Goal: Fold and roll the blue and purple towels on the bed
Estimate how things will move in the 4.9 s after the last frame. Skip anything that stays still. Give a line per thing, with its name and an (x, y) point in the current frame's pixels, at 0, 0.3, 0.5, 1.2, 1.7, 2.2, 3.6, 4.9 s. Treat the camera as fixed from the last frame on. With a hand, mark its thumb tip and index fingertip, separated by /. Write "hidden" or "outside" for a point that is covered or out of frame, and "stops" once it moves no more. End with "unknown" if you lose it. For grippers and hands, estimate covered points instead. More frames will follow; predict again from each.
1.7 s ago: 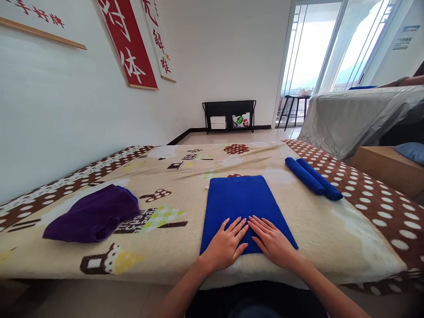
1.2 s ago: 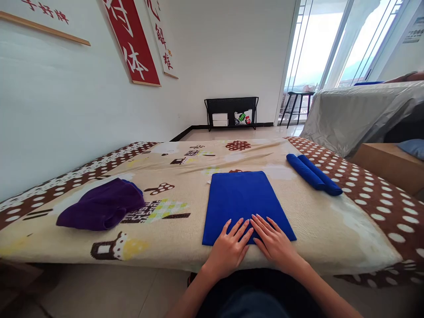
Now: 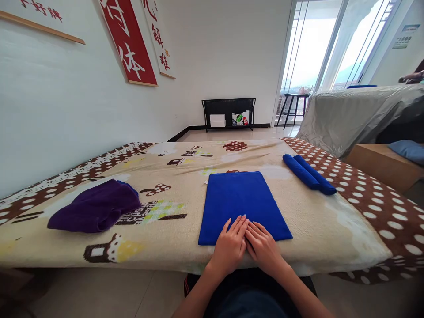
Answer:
left hand: (243, 237)/(252, 220) (228, 249)/(237, 230) (208, 249)/(217, 232) (197, 243)/(203, 238) (196, 242)/(199, 244) (198, 244)/(205, 246) (229, 261)/(242, 246) (210, 233)/(215, 226)
right hand: (247, 238)/(239, 226) (259, 245)/(249, 231) (280, 245)/(271, 231) (293, 238)/(286, 233) (293, 238)/(292, 241) (292, 241)/(289, 237) (259, 260)/(249, 244) (279, 227)/(276, 224)

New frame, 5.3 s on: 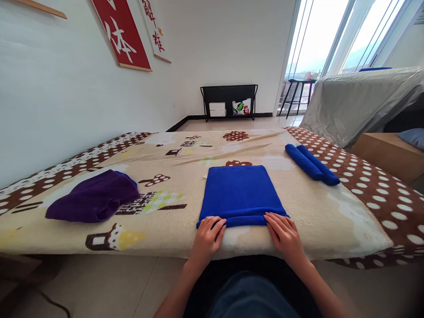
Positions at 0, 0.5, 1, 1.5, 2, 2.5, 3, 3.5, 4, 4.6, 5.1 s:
blue towel: (240, 196) (240, 197) (240, 197) (241, 203) (242, 202) (242, 201) (241, 201) (241, 202) (242, 200) (242, 206) (243, 204)
left hand: (222, 227)/(228, 221) (201, 227)/(204, 220) (202, 224)/(202, 222) (200, 232)/(199, 231) (234, 239)/(245, 231) (224, 236)/(234, 222) (218, 234)/(220, 216) (199, 230)/(202, 220) (198, 233)/(205, 225) (196, 237)/(202, 232) (235, 235)/(244, 227)
right hand: (271, 226)/(263, 217) (284, 225)/(281, 218) (285, 220)/(288, 222) (288, 228)/(292, 231) (251, 238)/(238, 226) (262, 234)/(255, 221) (270, 230)/(268, 213) (291, 234)/(285, 223) (291, 232)/(286, 223) (293, 230)/(291, 228) (255, 236)/(247, 226)

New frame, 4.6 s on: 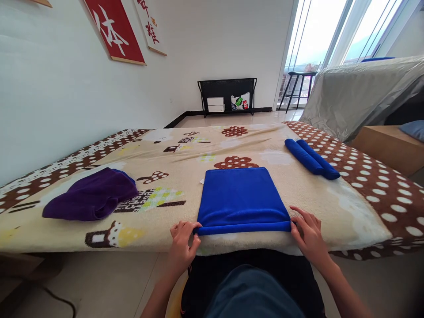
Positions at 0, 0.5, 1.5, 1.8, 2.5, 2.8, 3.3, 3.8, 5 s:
left hand: (195, 233)/(201, 229) (234, 230)/(243, 222) (213, 218)/(218, 210) (243, 221)/(248, 208) (199, 226)/(206, 218) (199, 231)/(206, 220) (196, 228)/(200, 220) (230, 226)/(240, 213) (223, 216)/(222, 206)
right hand: (293, 224)/(291, 223) (255, 231)/(247, 221) (273, 218)/(272, 208) (248, 223)/(240, 210) (289, 222)/(285, 213) (291, 227)/(286, 215) (293, 222)/(287, 219) (263, 223)/(253, 213) (260, 213)/(261, 203)

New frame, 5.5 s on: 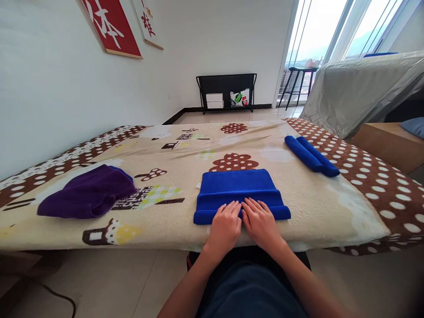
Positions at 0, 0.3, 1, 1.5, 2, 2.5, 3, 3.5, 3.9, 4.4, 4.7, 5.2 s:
left hand: (235, 215)/(242, 204) (229, 206)/(228, 197) (197, 222)/(205, 213) (199, 218)/(205, 208) (196, 219)/(200, 213) (243, 219)/(246, 207) (205, 215)/(207, 205) (242, 213)/(243, 202) (213, 210)/(214, 200) (237, 207)/(238, 199) (214, 206)/(209, 198) (239, 203)/(239, 194)
right hand: (246, 211)/(241, 203) (255, 202)/(256, 194) (288, 217)/(282, 208) (286, 214)/(281, 205) (289, 211)/(286, 210) (247, 216)/(242, 206) (274, 210)/(275, 199) (245, 209)/(241, 201) (267, 205)/(265, 197) (241, 205)/(238, 199) (267, 198)/(265, 192) (243, 202)/(238, 195)

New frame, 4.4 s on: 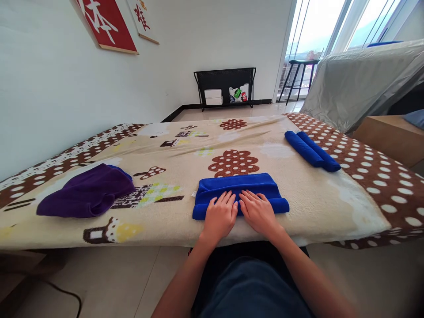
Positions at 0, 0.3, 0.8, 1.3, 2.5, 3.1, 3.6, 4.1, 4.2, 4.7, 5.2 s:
left hand: (237, 204)/(237, 196) (213, 203)/(208, 195) (238, 200)/(239, 191) (220, 195)/(215, 186) (220, 184)/(209, 178) (215, 188)/(216, 184) (201, 224)/(208, 209) (197, 216)/(199, 207) (195, 216)/(198, 207) (194, 216)/(199, 209) (234, 220)/(237, 202)
right hand: (241, 202)/(237, 196) (267, 194)/(264, 188) (242, 199)/(237, 192) (257, 189)/(257, 182) (254, 181)/(259, 173) (264, 182)/(262, 175) (284, 214)/(275, 201) (284, 209)/(279, 201) (285, 210)/(280, 204) (284, 206)/(281, 197) (251, 218)/(242, 202)

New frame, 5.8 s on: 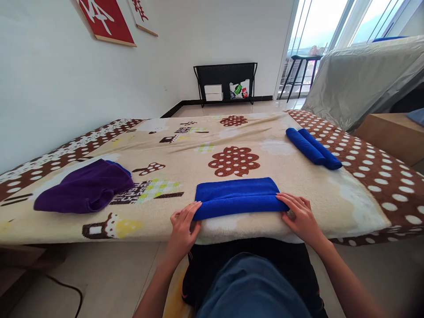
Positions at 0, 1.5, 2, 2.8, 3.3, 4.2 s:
left hand: (197, 220)/(203, 205) (208, 220)/(207, 203) (203, 197)/(206, 188) (221, 208)/(226, 194) (219, 210)/(221, 195) (202, 212)/(204, 199)
right hand: (285, 211)/(276, 198) (278, 212)/(275, 197) (273, 188)/(270, 181) (263, 202)/(255, 190) (262, 205)/(255, 190) (278, 200)/(276, 189)

